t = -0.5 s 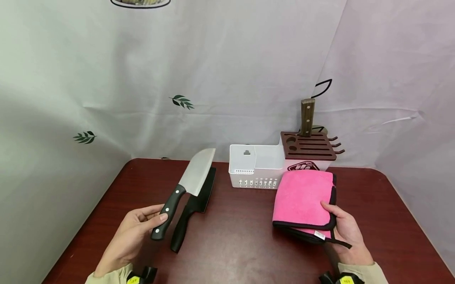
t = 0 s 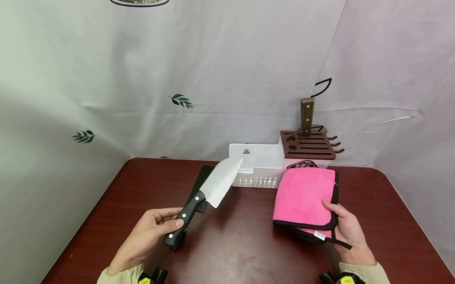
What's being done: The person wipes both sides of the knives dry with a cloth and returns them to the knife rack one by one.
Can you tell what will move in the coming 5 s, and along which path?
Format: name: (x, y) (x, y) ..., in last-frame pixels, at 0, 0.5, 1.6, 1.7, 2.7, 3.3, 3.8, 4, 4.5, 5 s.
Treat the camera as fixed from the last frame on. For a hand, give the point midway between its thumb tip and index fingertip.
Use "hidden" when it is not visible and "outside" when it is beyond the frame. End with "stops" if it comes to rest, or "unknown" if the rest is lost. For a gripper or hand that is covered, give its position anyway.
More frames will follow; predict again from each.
curved steel knife with black riveted handle: (208, 196) (229, 205) (246, 213) (247, 213) (251, 214) (252, 210) stops
pink cloth with black trim: hidden (308, 204) (286, 197) (286, 197) (289, 203) (278, 210) (273, 213) (271, 215) stops
left hand: (181, 219) (200, 226) (217, 231) (217, 231) (224, 234) (227, 231) stops

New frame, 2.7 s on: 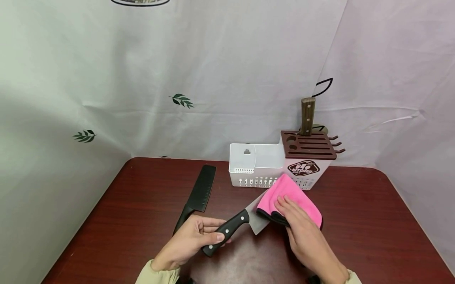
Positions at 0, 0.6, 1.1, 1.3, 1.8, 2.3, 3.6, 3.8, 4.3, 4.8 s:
pink cloth with black trim: (289, 203) (278, 210) (274, 213) (272, 215) (270, 219) (271, 217) (289, 203) stops
right hand: (277, 213) (266, 224) (265, 235) (263, 236) (259, 240) (259, 234) (280, 212) (282, 211) (286, 209) (287, 208)

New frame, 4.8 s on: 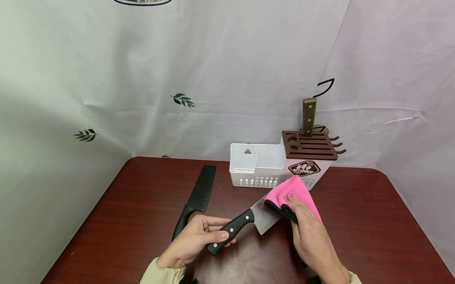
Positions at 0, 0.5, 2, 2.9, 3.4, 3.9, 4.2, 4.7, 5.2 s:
pink cloth with black trim: (293, 201) (292, 202) (274, 213) (268, 218) (267, 218) (270, 214) (277, 211) (289, 203) (312, 206)
right hand: (288, 209) (286, 210) (263, 229) (259, 237) (258, 234) (262, 230) (267, 220) (283, 214) (317, 201)

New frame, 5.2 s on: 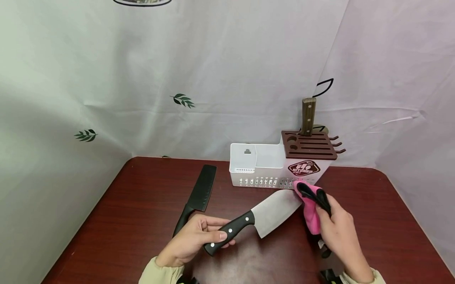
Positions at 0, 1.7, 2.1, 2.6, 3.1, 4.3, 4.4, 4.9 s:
pink cloth with black trim: (311, 205) hidden (278, 230) (272, 243) (266, 253) (270, 249) (270, 247) (276, 236)

